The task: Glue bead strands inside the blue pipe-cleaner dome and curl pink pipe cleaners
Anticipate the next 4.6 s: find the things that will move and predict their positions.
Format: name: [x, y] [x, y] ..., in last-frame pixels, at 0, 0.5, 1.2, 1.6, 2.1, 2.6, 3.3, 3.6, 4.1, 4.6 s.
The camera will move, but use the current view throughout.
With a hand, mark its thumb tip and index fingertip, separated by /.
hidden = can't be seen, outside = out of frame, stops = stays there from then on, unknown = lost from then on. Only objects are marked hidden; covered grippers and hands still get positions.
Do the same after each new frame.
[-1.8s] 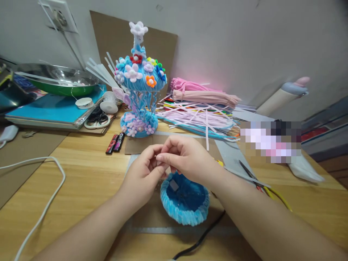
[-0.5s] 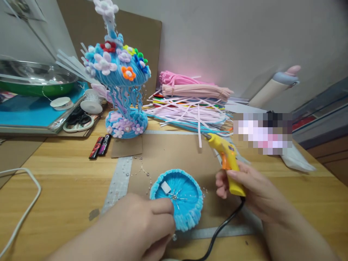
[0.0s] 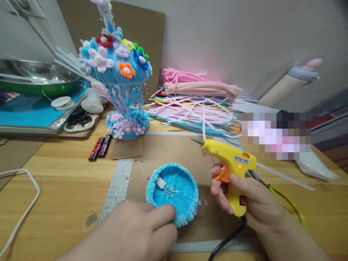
yellow hot glue gun: [233, 165] [236, 181] [223, 179] [214, 180] [217, 193] [216, 193] [216, 193] [216, 193] [217, 193] [223, 171]
blue pipe-cleaner dome: [172, 194] [171, 197] [173, 203] stops
clear bead strand: [175, 246] [176, 239] [166, 207] [162, 192] [164, 187] [163, 188] [163, 187] [164, 188] [164, 187] [166, 192]
left hand: [159, 233]/[162, 246] [162, 233]/[167, 251] [160, 214]/[163, 225] [162, 194]/[160, 203] [162, 188]/[163, 193] [163, 189]/[163, 198] [162, 189]/[164, 196] [163, 188]/[166, 194] [163, 189]/[166, 195] [165, 191]/[166, 200]
right hand: [229, 175]/[214, 173] [223, 195]/[209, 189] [206, 184]/[203, 186] [209, 189]/[199, 198] [212, 191]/[205, 223] [212, 194]/[210, 227] [213, 194]/[214, 228] [215, 193]/[211, 227] [214, 194]/[210, 227] [221, 168]/[210, 179]

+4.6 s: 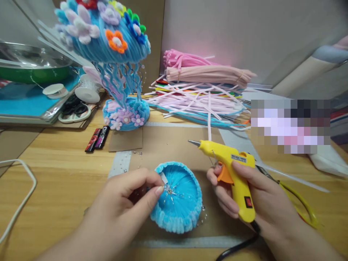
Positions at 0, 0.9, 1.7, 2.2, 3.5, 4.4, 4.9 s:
yellow hot glue gun: [233, 167] [235, 194] [224, 160] [213, 160] stops
left hand: [164, 188]/[165, 197] [157, 191]/[164, 196] [155, 189]/[161, 193] [161, 193]/[164, 199] [161, 190]/[169, 191] [160, 190]/[164, 194] [161, 190]/[166, 194]
right hand: [229, 164]/[216, 175] [222, 205]/[216, 217] [217, 157]/[213, 172] [182, 178]/[175, 171] [200, 208]/[188, 166] [196, 202]/[189, 177] [184, 205]/[164, 187]

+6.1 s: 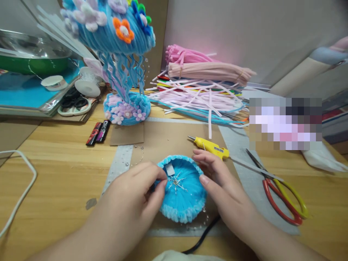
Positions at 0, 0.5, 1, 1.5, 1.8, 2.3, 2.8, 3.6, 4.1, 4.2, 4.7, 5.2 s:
blue pipe-cleaner dome: [182, 188] [181, 188] [182, 188] [182, 190] [181, 194] [183, 195] [183, 197] stops
left hand: [161, 182]/[164, 189] [161, 179]/[165, 183] [162, 179]/[169, 183] [163, 185]/[169, 185] [163, 184]/[166, 187] [165, 186]/[166, 187] [164, 185]/[166, 187] stops
right hand: [199, 174]/[192, 159] [198, 182]/[188, 160] [205, 195]/[182, 170] [204, 207]/[180, 166] [203, 208]/[177, 168] [205, 209]/[179, 168] [204, 208]/[179, 168] [203, 211]/[182, 171] [202, 211]/[180, 170] [202, 211]/[181, 169] [206, 214]/[182, 169] [204, 214]/[181, 169]

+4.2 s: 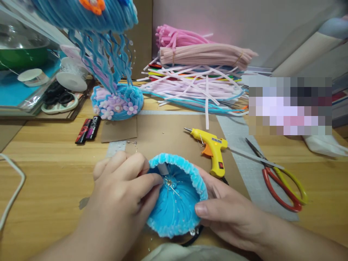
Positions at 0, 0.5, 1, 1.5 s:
blue pipe-cleaner dome: [175, 195] [177, 196] [177, 196] [182, 168]
clear bead strand: [164, 181] [165, 181] [165, 181] [148, 178]
left hand: [160, 180]/[162, 185] [160, 180]/[162, 186] [160, 180]/[162, 186] [154, 177]/[146, 148]
right hand: [195, 209]/[175, 164] [199, 212]/[175, 164] [198, 212]/[174, 164] [205, 165]/[187, 150]

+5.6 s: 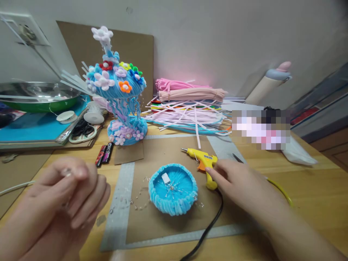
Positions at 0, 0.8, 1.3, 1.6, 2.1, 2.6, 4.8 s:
yellow hot glue gun: [206, 163] [236, 157] [217, 167] [212, 183] [214, 187] [211, 184] [218, 178]
clear bead strand: [67, 174] [141, 177] [156, 182] [160, 185] [162, 195] [163, 194] [160, 187]
left hand: [95, 168]/[92, 175] [138, 179]/[136, 179] [149, 188]/[156, 185] [151, 192]/[159, 184] [156, 190]/[159, 202] [156, 192]/[160, 202] [151, 189]/[156, 195]
right hand: [204, 172]/[216, 183] [224, 172]/[212, 161] [213, 180]/[207, 180] [205, 206]/[198, 196] [209, 201]/[206, 207] [211, 201]/[212, 214] [221, 183]/[211, 192]

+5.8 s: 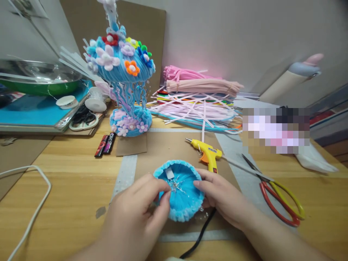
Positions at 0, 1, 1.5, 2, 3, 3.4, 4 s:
blue pipe-cleaner dome: [179, 191] [178, 191] [175, 194] [176, 197] stops
left hand: [163, 193]/[169, 198] [165, 187]/[165, 191] [165, 187]/[168, 193] [166, 187]/[169, 194] [167, 187]/[169, 193] [166, 187]/[169, 193] [166, 189]/[167, 195]
right hand: [190, 180]/[181, 172] [193, 195]/[185, 179] [195, 198]/[186, 181] [190, 195]/[175, 192] [189, 196]/[176, 191] [191, 196]/[176, 195] [188, 196]/[182, 182]

